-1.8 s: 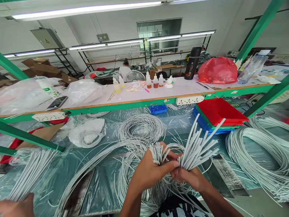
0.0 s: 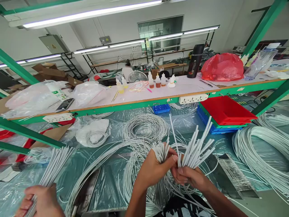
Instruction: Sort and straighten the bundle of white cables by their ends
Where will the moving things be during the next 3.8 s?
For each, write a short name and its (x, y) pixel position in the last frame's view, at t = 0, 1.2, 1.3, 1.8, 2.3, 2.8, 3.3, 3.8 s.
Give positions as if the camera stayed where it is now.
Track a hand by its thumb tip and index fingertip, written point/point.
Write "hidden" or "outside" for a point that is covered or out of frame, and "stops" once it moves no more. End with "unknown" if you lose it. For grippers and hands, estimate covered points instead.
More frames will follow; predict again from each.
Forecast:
thick bundle of white cables: (161, 154) (141, 152) (132, 152) (145, 145) (141, 146) (100, 169) (158, 153) (148, 148)
bunch of white cables with fanned ends: (191, 160) (185, 157) (189, 154) (179, 173) (177, 169) (197, 150) (186, 160) (182, 163)
left hand: (179, 157)/(177, 159) (147, 142)/(151, 156) (137, 140)/(141, 156) (158, 137)/(159, 144) (150, 138)/(154, 151) (58, 153)/(65, 167) (177, 156)/(173, 155) (159, 143)/(160, 149)
right hand: (177, 168)/(175, 176) (170, 153)/(165, 159) (177, 148)/(172, 154) (164, 181)/(172, 193) (164, 173)/(168, 186) (195, 139)/(192, 145) (170, 167)/(171, 179) (168, 164)/(166, 175)

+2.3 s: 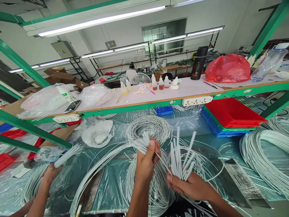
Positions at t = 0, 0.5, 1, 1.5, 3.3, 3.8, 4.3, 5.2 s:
thick bundle of white cables: (144, 147) (105, 168) (162, 155) (151, 149) (154, 153) (134, 160) (154, 157) (152, 156)
bunch of white cables with fanned ends: (181, 171) (202, 153) (190, 162) (186, 166) (181, 176) (182, 176) (183, 177) (178, 171)
left hand: (154, 140)/(157, 153) (68, 151)/(74, 164) (181, 158)/(177, 157) (163, 145)/(164, 150) (165, 153)/(160, 158) (140, 152)/(147, 156) (165, 155)/(167, 159) (163, 150)/(167, 156)
right hand: (168, 175)/(171, 188) (199, 142)/(196, 148) (173, 170)/(174, 181) (171, 166)/(169, 178) (163, 178)/(170, 196) unknown

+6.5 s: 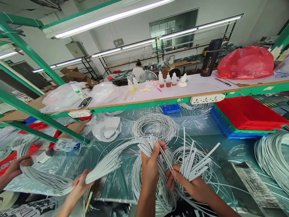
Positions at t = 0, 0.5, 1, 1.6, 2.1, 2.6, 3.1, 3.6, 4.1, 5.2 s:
thick bundle of white cables: (150, 149) (153, 148) (148, 147) (146, 148) (149, 149) (162, 155) (160, 153) (157, 151) (154, 150) (144, 148)
bunch of white cables with fanned ends: (189, 172) (187, 175) (185, 177) (183, 174) (198, 163) (186, 161) (184, 163) (185, 161) (192, 166) (194, 162)
left hand: (159, 142)/(162, 144) (162, 144)/(167, 147) (157, 144)/(158, 143) (152, 140)/(154, 145) (158, 146)/(158, 147) (177, 153)/(176, 165) (176, 151)/(173, 157) (169, 148)/(169, 155) (164, 146)/(163, 146) (154, 140)/(153, 151)
right hand: (172, 170)/(169, 181) (169, 172)/(176, 187) (170, 175)/(171, 189) (169, 176)/(170, 188) (183, 164)/(186, 181) (174, 171)/(180, 180) (174, 174)/(177, 180) (171, 168)/(172, 176) (174, 162)/(173, 177) (179, 155)/(172, 163)

